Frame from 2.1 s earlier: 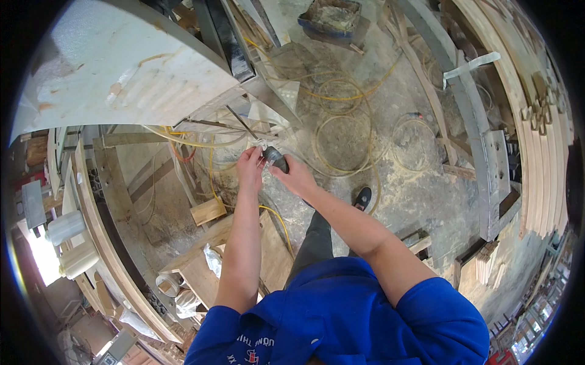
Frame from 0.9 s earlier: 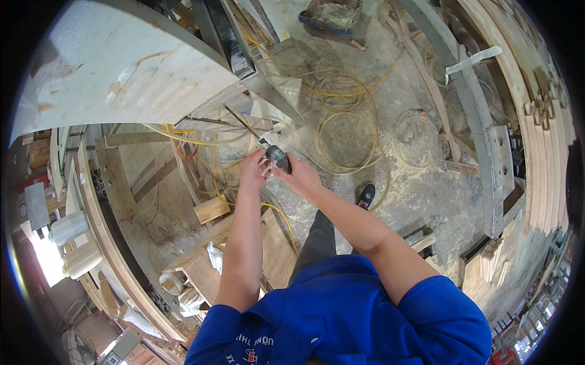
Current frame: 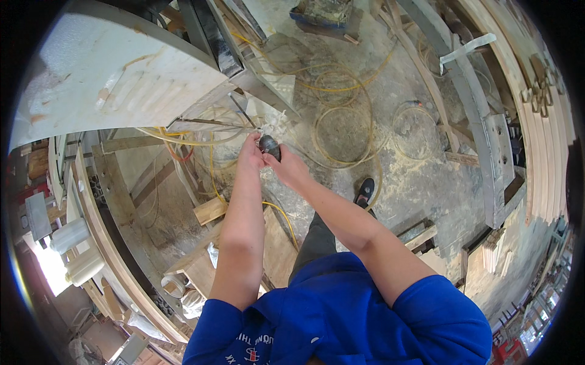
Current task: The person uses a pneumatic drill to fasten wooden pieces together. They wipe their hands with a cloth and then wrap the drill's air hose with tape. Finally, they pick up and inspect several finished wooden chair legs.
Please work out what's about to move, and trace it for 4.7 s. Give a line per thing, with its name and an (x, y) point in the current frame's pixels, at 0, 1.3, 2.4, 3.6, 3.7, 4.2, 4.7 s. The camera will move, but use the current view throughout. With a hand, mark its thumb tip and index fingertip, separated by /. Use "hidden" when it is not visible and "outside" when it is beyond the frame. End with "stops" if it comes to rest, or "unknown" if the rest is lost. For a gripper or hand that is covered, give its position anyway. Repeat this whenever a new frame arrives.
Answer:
pneumatic drill with long shaft: (269, 147) (274, 154) (318, 172) (412, 175) (409, 172) (363, 164) (394, 184)
stained off-white rag: (261, 137) (264, 130) (249, 135) (139, 282) (130, 288) (129, 290) (132, 285)
yellowish air hose: (344, 165) (345, 166) (354, 170) (371, 190) (362, 189) (328, 210) (388, 255)
left hand: (259, 132)/(268, 137) (256, 134)/(251, 131) (214, 138)/(213, 139) (99, 313)/(101, 311) (94, 314)/(95, 312) (138, 266)/(140, 264) (376, 152)/(388, 155)
right hand: (266, 156)/(280, 153) (268, 168)/(284, 157) (311, 165)/(314, 171) (417, 163)/(405, 174) (417, 157)/(402, 169) (379, 180)/(352, 160) (414, 190)/(378, 179)

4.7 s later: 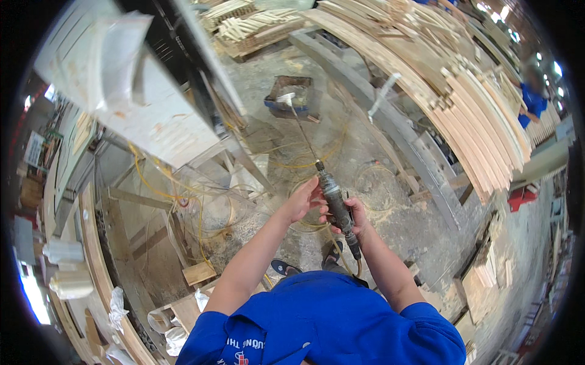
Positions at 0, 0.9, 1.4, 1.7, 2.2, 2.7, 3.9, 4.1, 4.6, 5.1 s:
pneumatic drill with long shaft: (334, 199) (367, 197) (360, 192) (365, 184) (361, 184) (357, 178) (383, 163) (384, 175) (380, 182) (369, 195)
yellowish air hose: (343, 255) (387, 185) (380, 182) (384, 177) (384, 177) (388, 175) (399, 231) (405, 233) (403, 242) (392, 175)
left hand: (315, 178)/(328, 183) (369, 177)/(368, 179) (363, 174)/(362, 178) (370, 167)/(371, 171) (367, 165)/(366, 171) (355, 160)/(354, 165) (389, 144)/(386, 150) (390, 155)/(387, 160) (389, 163)/(386, 168) (377, 178)/(375, 183)
right hand: (348, 199)/(321, 198) (370, 206)/(363, 210) (360, 205)/(354, 207) (367, 191)/(358, 193) (366, 184)/(354, 189) (368, 194)/(375, 186) (384, 178)/(372, 178) (383, 190)/(377, 194) (373, 198)/(369, 199) (365, 210)/(360, 211)

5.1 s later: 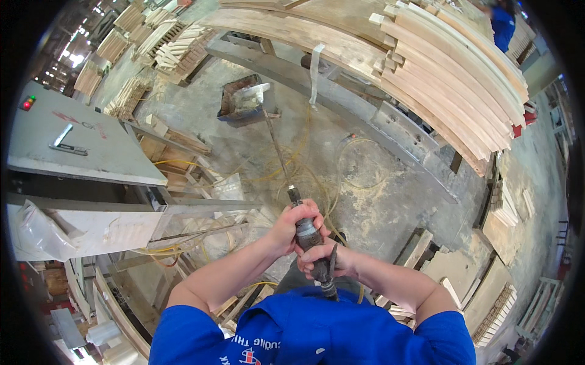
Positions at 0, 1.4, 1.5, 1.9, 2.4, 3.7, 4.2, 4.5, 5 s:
pneumatic drill with long shaft: (308, 235) (298, 178) (297, 174) (321, 150) (299, 60) (235, 12) (233, 12) (208, 19) hidden
yellowish air hose: (335, 196) (302, 227) (305, 221) (312, 193) (336, 135) (296, 88) (315, 68) (306, 196) (306, 196)
left hand: (314, 209)/(314, 215) (225, 170)/(265, 162) (222, 170)/(262, 161) (256, 151)/(276, 152) (317, 143)/(316, 140) (224, 174)/(230, 175) (209, 176)/(223, 165) (197, 200)/(210, 168) (239, 313)/(242, 301)
right hand: (305, 257)/(304, 255) (345, 154)/(289, 175) (346, 149)/(289, 171) (328, 162)/(318, 152) (299, 73)/(292, 58) (237, 16)/(235, 3) (238, 15)/(240, 2) (215, 26)/(214, 19) (244, 197)/(242, 197)

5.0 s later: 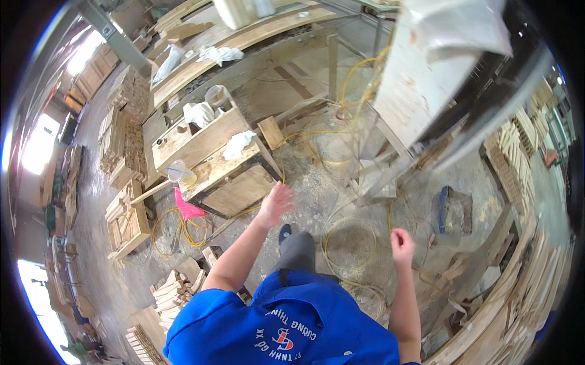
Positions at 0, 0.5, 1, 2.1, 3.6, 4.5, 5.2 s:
small white cloth: (239, 144) (239, 144) (238, 156) (228, 93) (236, 81) stops
left hand: (279, 183)/(287, 184) (242, 152)/(240, 141) (235, 143)/(237, 144) (168, 139)/(182, 124) (206, 64)/(224, 67) (208, 61)/(228, 58) (202, 65)/(223, 60)
right hand: (394, 233)/(394, 231) (271, 185)/(271, 181) (231, 150)/(233, 132) (219, 90)/(218, 87) (234, 67)/(239, 68) (229, 63)/(235, 61) (234, 62)/(242, 60)

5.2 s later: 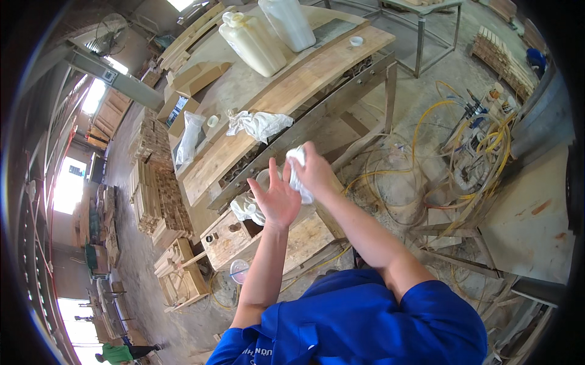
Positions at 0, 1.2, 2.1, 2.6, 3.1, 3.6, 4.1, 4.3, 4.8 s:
small white cloth: (298, 172) (335, 188) (395, 241) (400, 240) (293, 230) hidden hidden hidden hidden
left hand: (247, 179)/(275, 156) (279, 235)/(309, 225) (390, 276)/(419, 268) (403, 284)/(406, 280) (286, 230)/(289, 230) (349, 254)/(345, 246) unknown
right hand: (293, 158)/(303, 152) (326, 194)/(340, 193) (410, 285)/(423, 277) (427, 262)/(415, 250) (399, 270)/(398, 267) (474, 334)/(472, 330) outside outside unknown

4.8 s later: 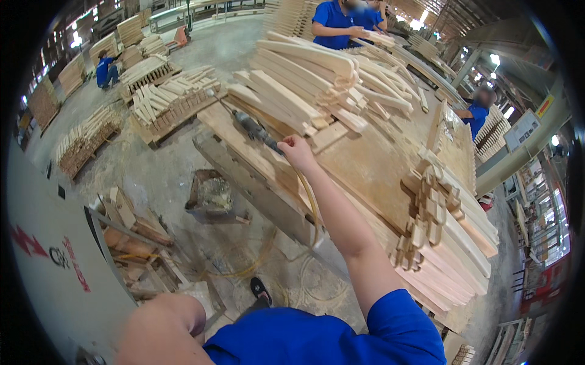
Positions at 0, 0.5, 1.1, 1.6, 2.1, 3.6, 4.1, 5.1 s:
pneumatic drill with long shaft: (255, 130) (253, 124) (304, 271) (392, 293) (404, 308) (371, 324) (339, 350) outside
yellowish air hose: (314, 237) (277, 206) (366, 322) (396, 340) (400, 342) (357, 355) outside hidden
right hand: (278, 144)/(284, 144) (261, 133)/(265, 141) (317, 276)/(297, 280) (406, 278)/(369, 288) (406, 298)/(382, 299) (380, 312)/(355, 316) (344, 334)/(341, 344) outside

